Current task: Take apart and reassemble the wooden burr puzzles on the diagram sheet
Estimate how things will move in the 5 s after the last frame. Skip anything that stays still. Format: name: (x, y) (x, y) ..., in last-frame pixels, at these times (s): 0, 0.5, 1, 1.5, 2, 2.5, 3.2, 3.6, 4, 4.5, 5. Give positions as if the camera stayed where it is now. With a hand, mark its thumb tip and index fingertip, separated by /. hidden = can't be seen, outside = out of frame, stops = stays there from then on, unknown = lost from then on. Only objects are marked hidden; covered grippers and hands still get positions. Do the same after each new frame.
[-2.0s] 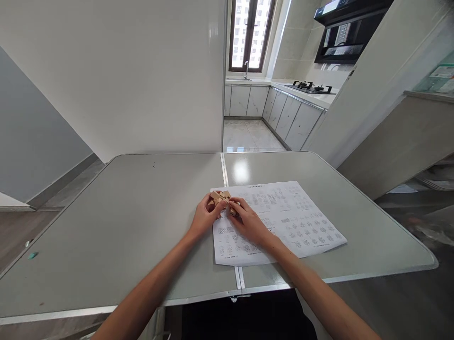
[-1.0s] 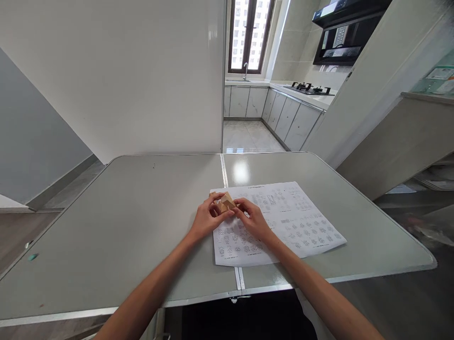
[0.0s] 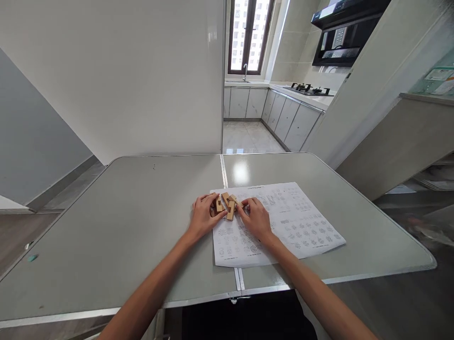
left hand: (226, 212)/(221, 195) (209, 197)/(209, 194) (200, 201)/(201, 205) (202, 200)/(202, 204) (202, 200)/(203, 204) (203, 200)/(203, 204) (202, 200)/(204, 204) (202, 201)/(203, 204) (202, 201)/(203, 204) (202, 200)/(204, 205) (214, 204)/(215, 198)
right hand: (239, 205)/(241, 207) (245, 203)/(242, 204) (243, 211)/(240, 215) (241, 213)/(237, 218) (241, 213)/(236, 219) (241, 214)/(236, 219) (243, 211)/(238, 217) (246, 209)/(242, 214) (245, 210)/(242, 215) (245, 209)/(241, 214) (234, 212)/(231, 206)

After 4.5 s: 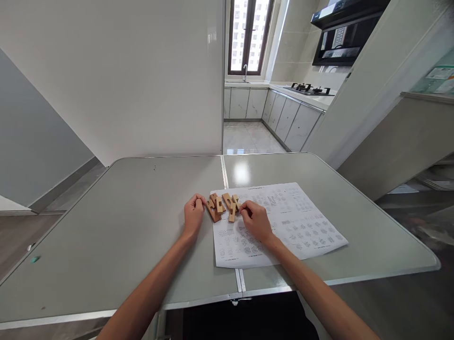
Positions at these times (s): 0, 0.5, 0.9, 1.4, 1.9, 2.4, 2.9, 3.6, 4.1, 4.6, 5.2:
light notched wooden puzzle bar: (219, 204) (220, 204) (220, 204) (221, 203) (221, 206) (222, 207) (218, 202) (213, 196) (213, 198) (209, 202) (218, 196)
tan notched wooden puzzle bar: (232, 212) (232, 213) (230, 211) (232, 207) (233, 208) (232, 210) (233, 207) (231, 210) (228, 220) stops
brown notched wooden puzzle bar: (214, 198) (214, 197) (214, 199) (215, 201) hidden hidden hidden (221, 207) stops
left hand: (203, 200)/(204, 205) (214, 205)/(215, 199) (224, 213)/(220, 196) (227, 211)/(221, 193) (232, 215)/(228, 197) (234, 217)/(230, 202) (236, 220)/(232, 204) (215, 196)/(208, 190) (206, 194)/(216, 192) (212, 195)/(218, 198) (220, 200)/(222, 201)
right hand: (245, 210)/(242, 215) (235, 213)/(232, 206) (229, 223)/(229, 201) (230, 215)/(235, 200) (231, 214)/(236, 201) (230, 216)/(237, 207) (233, 211)/(234, 205) (229, 216)/(233, 201) (227, 226)/(225, 205) (239, 207)/(239, 199) (245, 201)/(244, 203)

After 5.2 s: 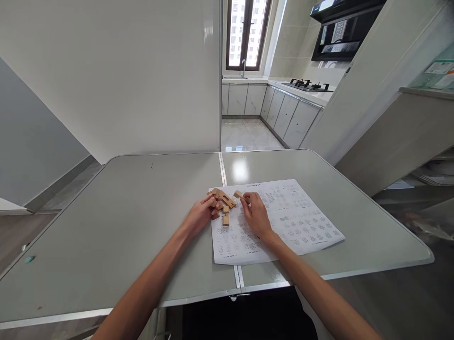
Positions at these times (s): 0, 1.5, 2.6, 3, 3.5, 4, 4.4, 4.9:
light notched wooden puzzle bar: (216, 194) (227, 204) (227, 205) (216, 197) (217, 198) (220, 201) (222, 203) (212, 193)
pale notched wooden puzzle bar: (238, 195) (231, 203) (228, 205) (213, 198) (213, 198) (216, 202) (218, 203) hidden
tan notched wooden puzzle bar: (226, 216) (226, 216) (226, 216) (226, 216) (224, 213) (230, 205) stops
brown notched wooden puzzle bar: (219, 204) (209, 191) stops
left hand: (218, 197)/(220, 198) (227, 205)/(228, 197) (235, 218)/(229, 195) (224, 201)/(215, 189) (225, 202)/(215, 189) (230, 207)/(219, 191) (231, 209)/(222, 192) (210, 190)/(214, 192)
right hand: (243, 198)/(242, 200) (233, 207)/(230, 202) (239, 199)/(237, 198) (229, 212)/(229, 210) (228, 220)/(224, 212) (227, 215)/(227, 213) (228, 213)/(228, 211) (231, 210)/(231, 209)

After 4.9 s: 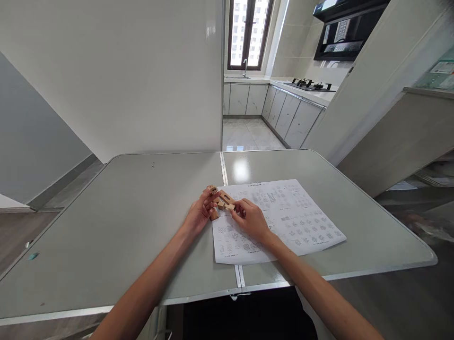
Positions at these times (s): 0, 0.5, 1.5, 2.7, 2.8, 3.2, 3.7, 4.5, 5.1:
light notched wooden puzzle bar: (213, 193) (209, 196) (226, 203) (222, 201) (222, 201) (221, 200) (222, 201) (228, 202) (229, 204)
tan notched wooden puzzle bar: (229, 206) (231, 203) (236, 194) (236, 199) (236, 199) (232, 203) (231, 204) (233, 209) (233, 213)
dark brown wooden puzzle bar: (214, 213) (214, 215) hidden hidden hidden hidden hidden (206, 202) (206, 202)
left hand: (211, 189)/(215, 192) (219, 194)/(217, 195) (235, 214)/(226, 195) (231, 209)/(221, 191) (231, 209)/(221, 191) (231, 207)/(220, 190) (232, 209)/(223, 191) (231, 216)/(230, 196) (229, 218)/(231, 199)
right hand: (232, 210)/(231, 209) (236, 200)/(236, 203) (246, 194)/(239, 195) (239, 199)/(239, 200) (239, 199)/(240, 201) (238, 200)/(239, 208) (241, 204)/(239, 205) (236, 206)/(231, 202) (234, 207)/(233, 207)

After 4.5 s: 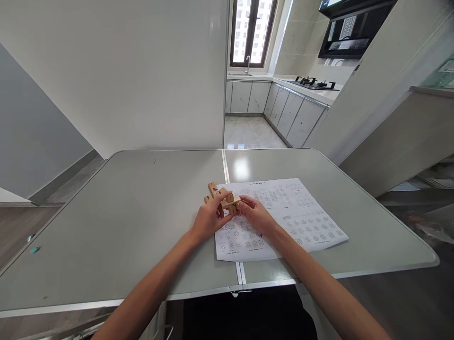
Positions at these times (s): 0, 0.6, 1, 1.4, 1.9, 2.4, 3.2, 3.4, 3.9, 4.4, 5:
pale notched wooden puzzle bar: (225, 203) (226, 206) (226, 207) (226, 208) (227, 208) (226, 207) (225, 205) (226, 205) (231, 203) stops
tan notched wooden puzzle bar: (235, 206) (235, 210) (238, 210) (240, 212) (241, 211) (236, 213) (242, 212) stops
left hand: (232, 214)/(231, 194) (230, 215)/(232, 196) (228, 213)/(232, 196) (234, 219)/(232, 197) (240, 219)/(234, 196) (232, 203)/(234, 197) (233, 206)/(233, 194) (231, 203)/(232, 193) (228, 198)/(231, 192) (233, 208)/(233, 194) (224, 197)/(233, 193)
right hand: (238, 203)/(232, 200) (236, 204)/(234, 205) (237, 203)/(237, 209) (237, 203)/(237, 208) (238, 200)/(239, 208) (237, 200)/(238, 208) (239, 199)/(238, 206) (238, 200)/(235, 204) (234, 206)/(229, 199) (238, 199)/(233, 202) (237, 201)/(233, 202)

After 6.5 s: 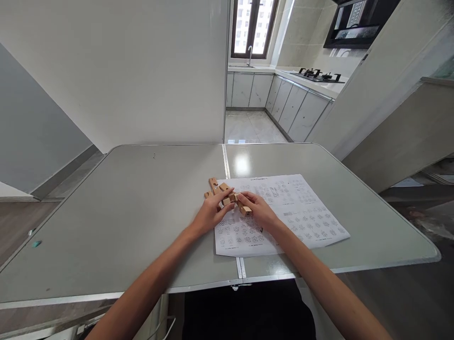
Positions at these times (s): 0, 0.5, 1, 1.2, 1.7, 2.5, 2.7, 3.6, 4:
tan notched wooden puzzle bar: (244, 209) (245, 210) (245, 209) (244, 209) (239, 204) (236, 202) (235, 200) stops
left hand: (234, 205)/(234, 189) (233, 201)/(234, 189) (235, 203)/(234, 188) (234, 202)/(235, 190) (228, 192)/(228, 186) (231, 194)/(230, 188) (230, 193)/(228, 188) (241, 214)/(234, 186) (238, 210)/(231, 191)

